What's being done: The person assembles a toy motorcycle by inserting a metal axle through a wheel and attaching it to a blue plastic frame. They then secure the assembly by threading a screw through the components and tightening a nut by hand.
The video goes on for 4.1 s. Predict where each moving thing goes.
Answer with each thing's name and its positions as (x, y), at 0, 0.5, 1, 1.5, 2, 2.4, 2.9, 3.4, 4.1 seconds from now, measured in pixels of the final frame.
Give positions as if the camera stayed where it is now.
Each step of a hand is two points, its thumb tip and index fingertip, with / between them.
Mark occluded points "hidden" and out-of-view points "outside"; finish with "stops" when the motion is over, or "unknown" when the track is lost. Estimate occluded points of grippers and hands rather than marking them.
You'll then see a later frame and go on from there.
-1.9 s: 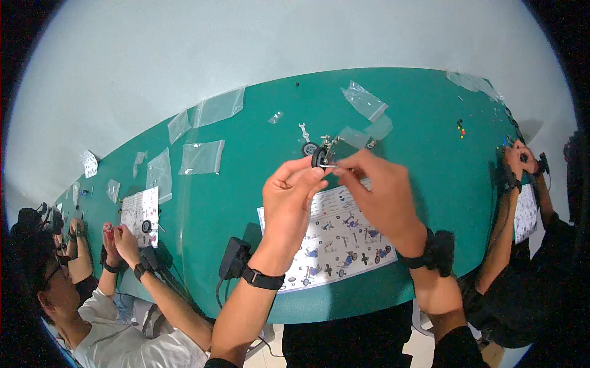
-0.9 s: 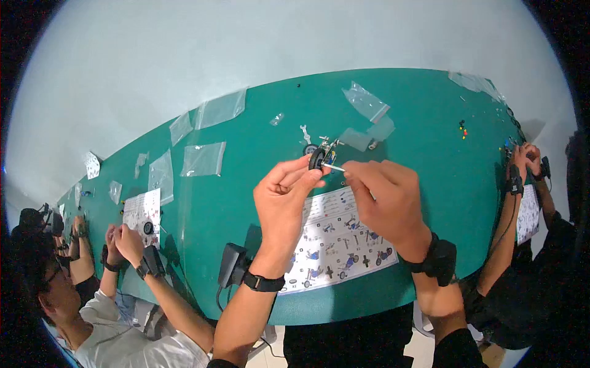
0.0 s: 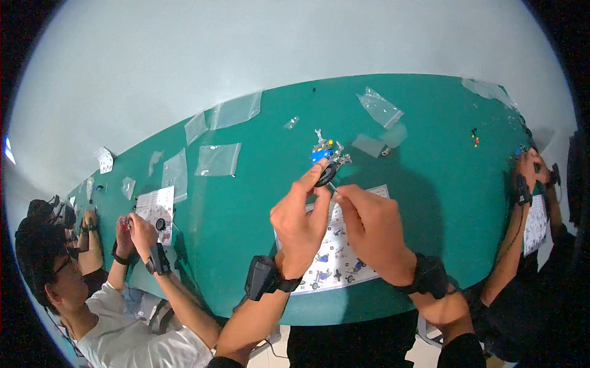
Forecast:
toy motorcycle assembly with blue frame and wheel: (328, 162) (332, 165) (326, 160) (335, 167) (340, 169) (342, 170) (346, 169) (344, 178) (354, 207)
small metal screwdriver: (334, 189) (336, 195) (335, 193) (341, 195) (341, 203) (343, 206) (355, 182) (351, 188) (362, 224)
left hand: (320, 184)/(314, 168) (324, 186)/(317, 174) (321, 183)/(313, 169) (326, 190)/(320, 175) (331, 197)/(324, 182) (331, 197)/(328, 182) (329, 175)/(335, 173) (325, 180)/(336, 183) (342, 220)/(344, 222)
right hand: (341, 201)/(341, 192) (340, 200)/(335, 214) (335, 198)/(332, 212) (339, 206)/(349, 213) (347, 196)/(347, 238) (353, 195)/(373, 229) (353, 191)/(355, 188) (363, 196)/(362, 192) (362, 231)/(373, 234)

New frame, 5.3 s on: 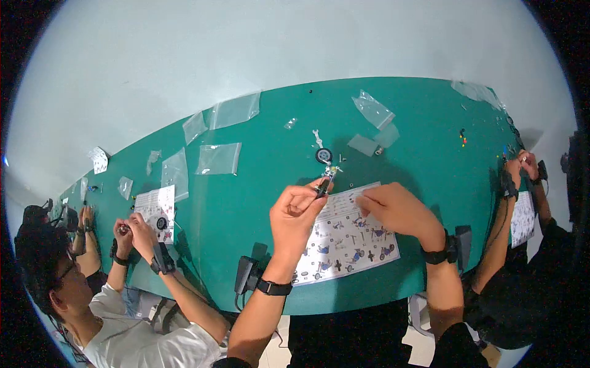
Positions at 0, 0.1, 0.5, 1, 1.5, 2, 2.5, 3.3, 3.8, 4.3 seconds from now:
toy motorcycle assembly with blue frame and wheel: (326, 180) (327, 175) (332, 186) (340, 184) (336, 179) (328, 181) (327, 182) (329, 179) (326, 180) (313, 199)
left hand: (324, 201)/(316, 194) (326, 202)/(318, 195) (309, 200)/(306, 194) (313, 192)/(321, 182) (312, 194)/(315, 183) (308, 191)/(309, 174) (300, 190)/(293, 175) (310, 197)/(305, 184) (308, 192)/(302, 178) (319, 200)/(312, 184)
right hand: (358, 205)/(366, 206) (369, 198)/(373, 184) (337, 205)/(331, 182) (348, 189)/(349, 191) (344, 176)/(348, 184) (342, 180)/(343, 187) (347, 185)/(344, 173) (352, 178)/(349, 166) (345, 185)/(344, 165) (338, 198)/(330, 186)

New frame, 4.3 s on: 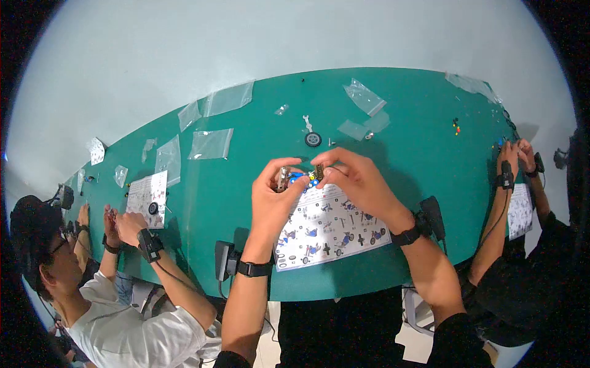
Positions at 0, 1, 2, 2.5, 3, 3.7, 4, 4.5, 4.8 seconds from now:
toy motorcycle assembly with blue frame and wheel: (300, 178) (300, 181) (293, 179) (296, 182) (298, 183) (264, 161) (241, 125) (282, 130) (281, 131)
left hand: (307, 179)/(300, 163) (303, 183)/(298, 165) (298, 183)/(293, 164) (303, 185)/(300, 165) (302, 186)/(299, 165) (266, 159)/(260, 150) (241, 118)/(234, 115) (284, 130)/(281, 122) (285, 133)/(281, 125)
right hand: (325, 176)/(317, 164) (322, 190)/(318, 166) (317, 190)/(313, 168) (323, 190)/(314, 172) (324, 190)/(320, 180) (352, 150)/(351, 142) (358, 142)/(359, 134) (331, 141)/(328, 132) (330, 130)/(332, 128)

